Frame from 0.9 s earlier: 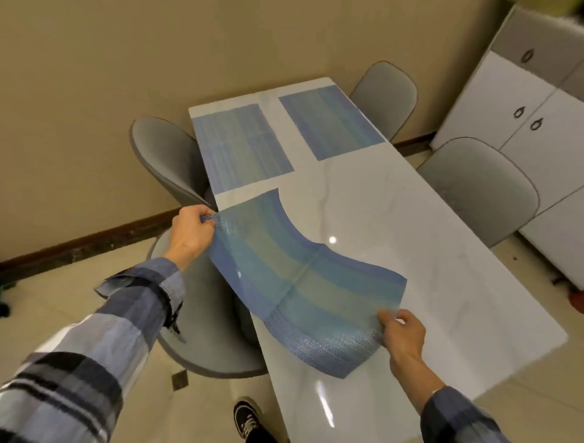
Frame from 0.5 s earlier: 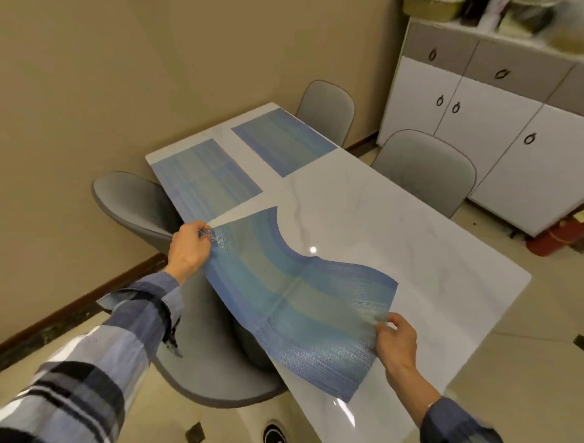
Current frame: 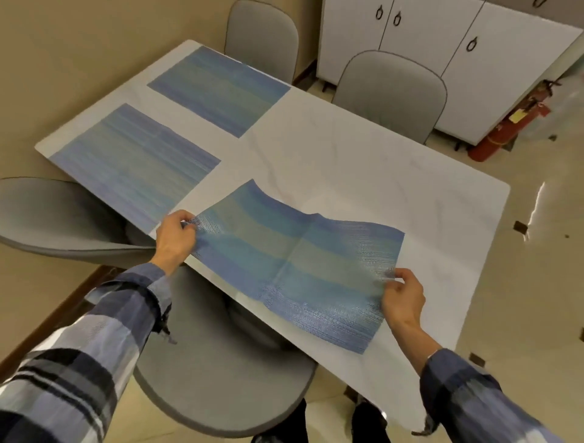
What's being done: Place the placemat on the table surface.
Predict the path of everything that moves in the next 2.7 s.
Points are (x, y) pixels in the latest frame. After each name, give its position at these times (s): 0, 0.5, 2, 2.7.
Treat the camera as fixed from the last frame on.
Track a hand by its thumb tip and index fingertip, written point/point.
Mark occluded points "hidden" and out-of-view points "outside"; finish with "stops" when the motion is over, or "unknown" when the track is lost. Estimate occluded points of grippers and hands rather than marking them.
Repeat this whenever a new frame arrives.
left hand: (186, 228)/(193, 223) (195, 254)/(189, 251) (291, 290)/(302, 251) (263, 325)/(299, 279)
right hand: (397, 289)/(387, 276) (372, 315)/(375, 306) (298, 297)/(321, 271) (301, 294)/(324, 266)

